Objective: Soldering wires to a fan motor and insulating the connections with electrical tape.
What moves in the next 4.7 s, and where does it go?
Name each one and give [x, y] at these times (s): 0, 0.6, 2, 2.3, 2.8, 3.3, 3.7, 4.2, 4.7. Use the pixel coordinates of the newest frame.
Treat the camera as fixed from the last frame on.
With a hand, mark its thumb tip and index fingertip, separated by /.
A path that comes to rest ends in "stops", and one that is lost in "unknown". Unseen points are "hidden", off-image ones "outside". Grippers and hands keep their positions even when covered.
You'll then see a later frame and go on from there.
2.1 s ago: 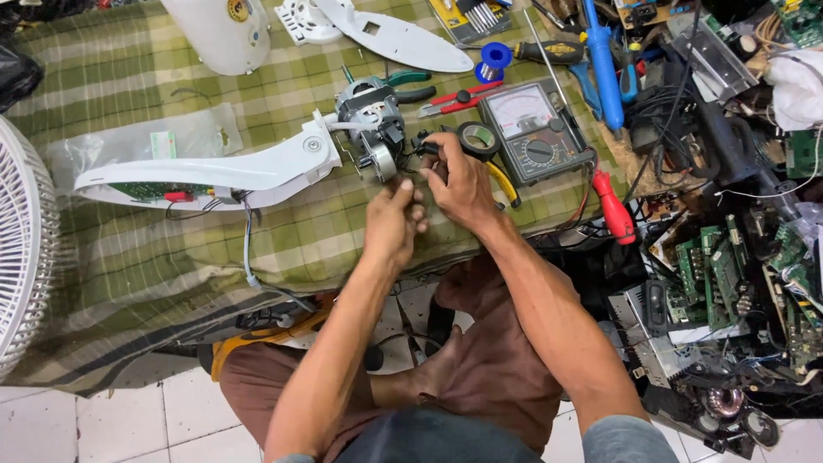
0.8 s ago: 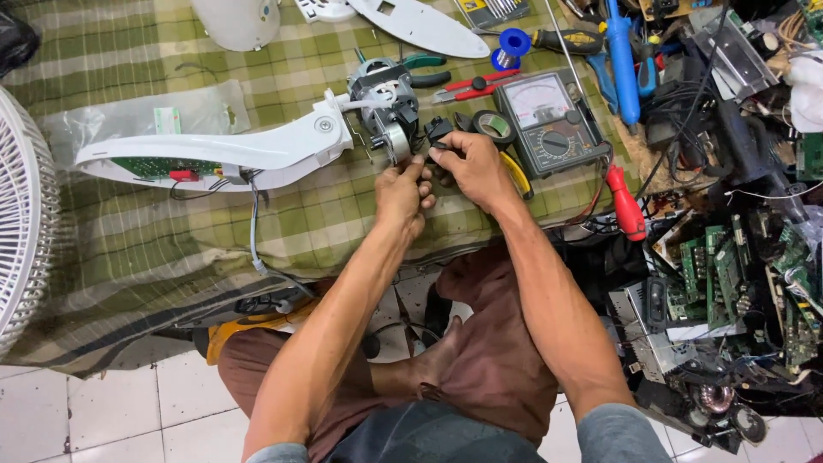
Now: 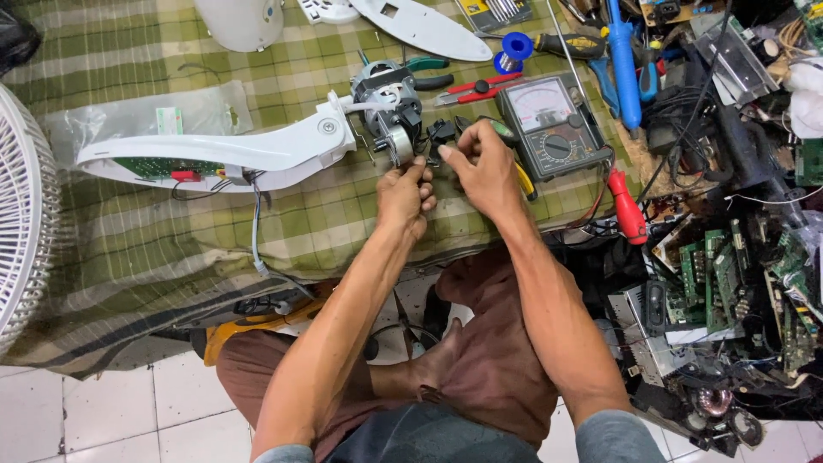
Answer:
right hand: [445, 153]/[463, 148] [436, 157]/[439, 159] [439, 155]/[436, 166] [432, 160]/[442, 162] [446, 160]/[440, 153] [436, 153]/[436, 153] [441, 151]/[453, 142] [433, 159]/[441, 163] [450, 156]/[439, 158]

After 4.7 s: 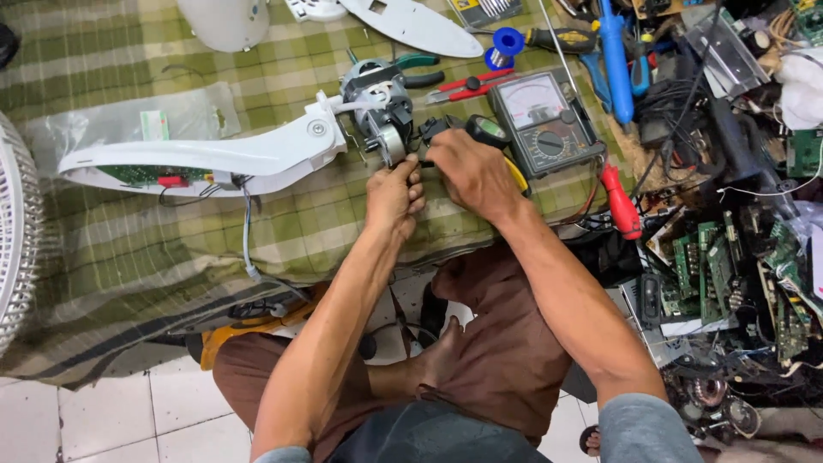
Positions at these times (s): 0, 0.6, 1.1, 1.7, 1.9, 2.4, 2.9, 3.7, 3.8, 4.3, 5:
gray power cord: [253, 273] [253, 273] [253, 273] [253, 273] [253, 273] [253, 273] [253, 273] [253, 273] [283, 281] [256, 317] [184, 357]
left hand: [415, 156]/[414, 168] [415, 158]/[414, 169] [415, 157]/[415, 169] [414, 158]/[412, 163] [414, 157]/[413, 163] [415, 158]/[415, 167] [414, 191]/[416, 186] [317, 306]/[283, 294] [338, 301]/[328, 305] [300, 337]/[319, 332] [283, 359]/[304, 351]
right hand: [441, 156]/[430, 158] [429, 150]/[431, 155] [425, 153]/[426, 163] [429, 160]/[429, 174] [441, 161]/[436, 155] [424, 162]/[424, 161] [437, 160]/[437, 148] [387, 288]/[383, 284] [380, 315]/[378, 297] [362, 348]/[353, 321] [371, 376]/[372, 356]

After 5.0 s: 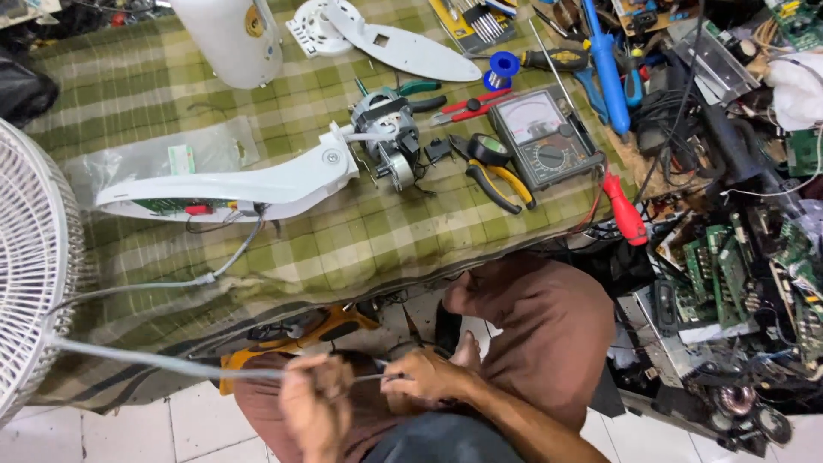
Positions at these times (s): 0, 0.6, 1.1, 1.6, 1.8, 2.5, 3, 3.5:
gray power cord: [212, 372] [365, 356] [364, 341] [375, 385] [381, 390] [368, 384] [369, 372] [369, 376]
left hand: [302, 375]/[321, 368] [352, 343]/[370, 374] [425, 378]/[432, 370] [372, 341]/[380, 336] [409, 316]/[407, 311] [288, 259]/[327, 254] [331, 310]/[351, 324] [332, 184]/[304, 153]
right hand: [387, 390]/[387, 371] [393, 359]/[396, 364] [432, 315]/[427, 323] [411, 343]/[402, 343] [406, 363]/[413, 346] [401, 313]/[401, 310] [376, 280]/[384, 283] [389, 300]/[389, 301]

